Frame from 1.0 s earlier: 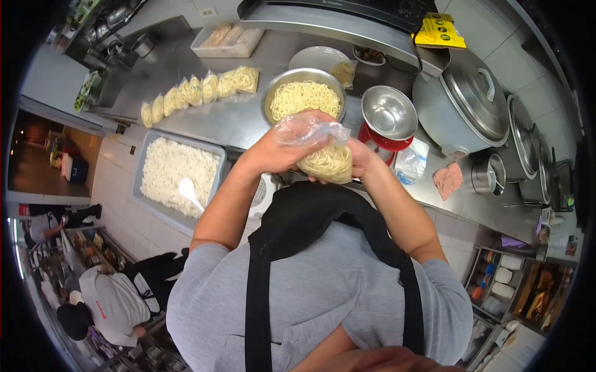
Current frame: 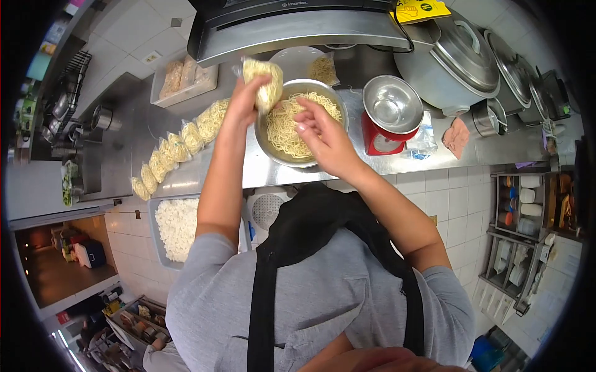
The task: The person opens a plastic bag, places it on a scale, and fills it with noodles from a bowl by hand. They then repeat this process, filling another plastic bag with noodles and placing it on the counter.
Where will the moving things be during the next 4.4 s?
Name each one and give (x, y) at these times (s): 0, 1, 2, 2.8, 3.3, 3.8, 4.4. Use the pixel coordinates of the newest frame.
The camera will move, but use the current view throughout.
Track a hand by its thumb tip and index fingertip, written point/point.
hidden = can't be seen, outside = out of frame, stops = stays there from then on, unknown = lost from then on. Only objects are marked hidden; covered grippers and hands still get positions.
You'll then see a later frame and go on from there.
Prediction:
clear plastic bag of noodles: (263, 82) (279, 71) stops
handful of yellow noodles: hidden (293, 101) (292, 97) (319, 48) (451, 50) (395, 92) (391, 113)
left hand: (266, 74)/(269, 71) (307, 134)/(290, 107) (323, 123)/(296, 95) (312, 125)/(305, 115) (307, 129)/(302, 116) (294, 125)/(284, 120) (314, 138)/(287, 108)
right hand: (301, 127)/(300, 103) (298, 106)/(294, 94) (296, 97)/(285, 85) outside unknown

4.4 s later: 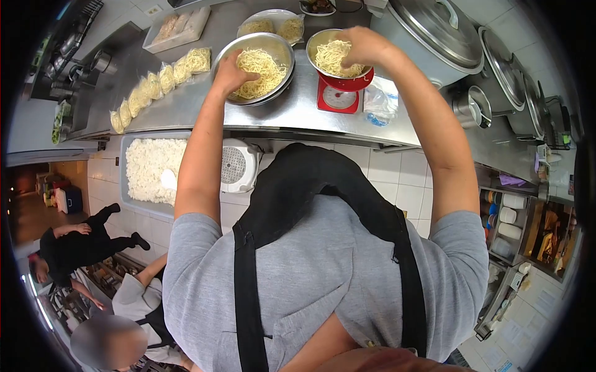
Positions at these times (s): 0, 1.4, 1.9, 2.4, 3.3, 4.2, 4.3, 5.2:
small steel bowl: (337, 55) (337, 55) (337, 55) (337, 55) (337, 55) (342, 55) (339, 54) (357, 87)
handful of yellow noodles: hidden (264, 44) outside (338, 52) hidden hidden hidden hidden
left hand: (257, 76)/(240, 50) (262, 80)/(258, 59) (260, 80)/(257, 60) (266, 67)/(263, 47) (305, 92)/(304, 88) (324, 52)/(321, 46) (319, 54)/(312, 47) (332, 95)/(339, 93)
right hand: (346, 60)/(338, 35) (263, 38)/(261, 36) outside (352, 50)/(344, 34) (408, 167)/(408, 158) (386, 177)/(389, 167) (386, 191)/(390, 181) (346, 249)/(353, 241)

